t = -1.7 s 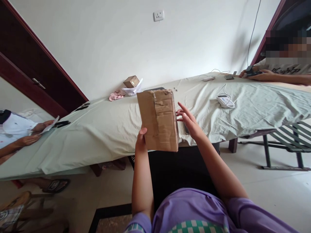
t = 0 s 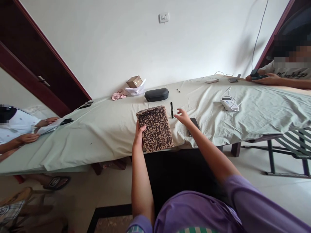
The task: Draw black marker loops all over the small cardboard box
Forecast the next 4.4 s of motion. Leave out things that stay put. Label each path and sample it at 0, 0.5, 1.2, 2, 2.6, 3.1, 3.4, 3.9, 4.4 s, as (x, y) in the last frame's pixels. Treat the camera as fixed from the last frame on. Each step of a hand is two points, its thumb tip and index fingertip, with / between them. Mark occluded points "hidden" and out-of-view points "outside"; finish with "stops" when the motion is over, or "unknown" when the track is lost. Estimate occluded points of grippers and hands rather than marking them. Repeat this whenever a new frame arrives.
small cardboard box with black loops: (155, 129) (156, 129) (156, 128) (165, 127) (166, 126) (167, 125) (157, 123) (155, 122) (154, 122)
black marker pen: (172, 110) (174, 107) (184, 87) (174, 123) (172, 122) (190, 112) (199, 106) (177, 118) (172, 119)
black marker cap: (172, 104) (172, 100) (175, 116) stops
left hand: (146, 125)/(143, 116) (147, 125)/(144, 116) (147, 124)/(144, 115) (158, 121)/(153, 113) (158, 121)/(153, 113) (157, 120)/(151, 114) (150, 122)/(140, 115) (148, 122)/(137, 115) (146, 122)/(136, 116)
right hand: (174, 116)/(176, 110) (173, 111)/(173, 111) (179, 95)/(179, 93) (163, 119)/(164, 121) (163, 119)/(164, 121) (182, 104)/(183, 106) (194, 103)/(194, 104) (175, 121)/(173, 118) (168, 127)/(167, 120)

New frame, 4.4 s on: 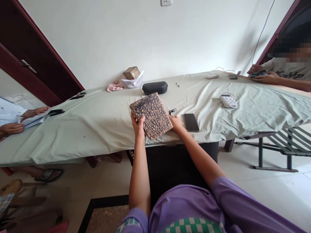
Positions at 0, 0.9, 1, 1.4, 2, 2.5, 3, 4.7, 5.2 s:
small cardboard box with black loops: (152, 116) (151, 116) (152, 115) (151, 116) (152, 116) (153, 117) (154, 117) (151, 117) (158, 120)
black marker pen: (171, 113) (172, 114) (173, 114) (176, 114) (176, 113) (176, 111) (175, 109) hidden hidden
right hand: (166, 122)/(165, 114) (170, 119)/(169, 115) (170, 119)/(169, 115) (171, 118)/(174, 113) (171, 118)/(174, 112) (172, 112)/(174, 107) (175, 111)/(176, 106) (169, 106)/(166, 111) (169, 105)/(166, 114)

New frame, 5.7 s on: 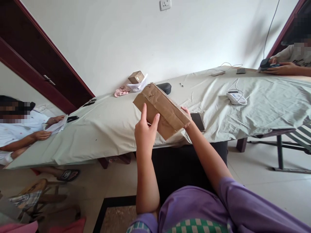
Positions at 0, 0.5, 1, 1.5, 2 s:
small cardboard box with black loops: (162, 111) (162, 104) (160, 105) (160, 112) (164, 117)
left hand: (158, 114)/(145, 104) (145, 115)/(156, 110) (154, 121)/(141, 104) (158, 121)/(145, 116) (154, 119)/(135, 106)

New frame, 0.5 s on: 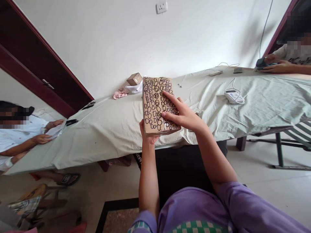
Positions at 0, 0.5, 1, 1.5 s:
small cardboard box with black loops: (160, 106) (157, 106) (158, 113) (162, 118)
left hand: (143, 117)/(155, 111) (152, 123)/(139, 106) (156, 123)/(143, 118) (151, 121)/(133, 108)
right hand: (162, 113)/(164, 91) (169, 113)/(165, 96) (175, 130)/(166, 99) unknown

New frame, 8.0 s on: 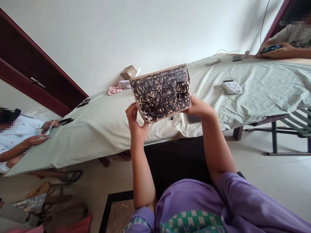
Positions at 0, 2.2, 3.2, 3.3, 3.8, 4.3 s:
small cardboard box with black loops: (161, 93) (155, 106) (144, 112) (145, 112) (146, 112) (149, 112)
black marker pen: (173, 117) hidden (175, 115) (175, 114) (180, 108) (177, 111)
black marker cap: hidden hidden (177, 107) (177, 107) (177, 100) (174, 110)
left hand: (151, 117)/(136, 105) (143, 119)/(145, 115) (137, 122)/(143, 116) (138, 121)/(144, 116) (138, 121)/(143, 116) (143, 120)/(146, 117)
right hand: (172, 112)/(168, 98) (166, 106)/(165, 88) (173, 114)/(173, 113) (173, 114)/(174, 113) (177, 105)/(176, 105) (176, 115)/(177, 103)

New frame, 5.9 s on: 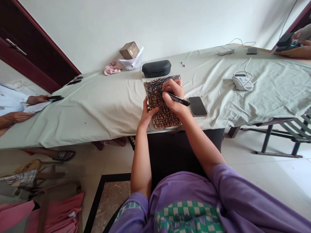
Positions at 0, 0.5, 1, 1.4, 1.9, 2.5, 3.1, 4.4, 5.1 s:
small cardboard box with black loops: (164, 104) (165, 103) (164, 103) (153, 98) (153, 98) (153, 98) (154, 98) (152, 98) (151, 98)
black marker pen: (177, 99) (175, 97) (187, 88) (195, 82) (186, 109) (184, 111) (177, 104) (176, 94) (176, 92)
black marker cap: hidden hidden hidden (177, 102) (177, 102) (177, 102) (174, 101) (174, 115) (175, 103)
left hand: (158, 107)/(149, 96) (158, 107)/(149, 95) (158, 107)/(149, 96) (152, 105)/(136, 96) (151, 105)/(136, 96) stops

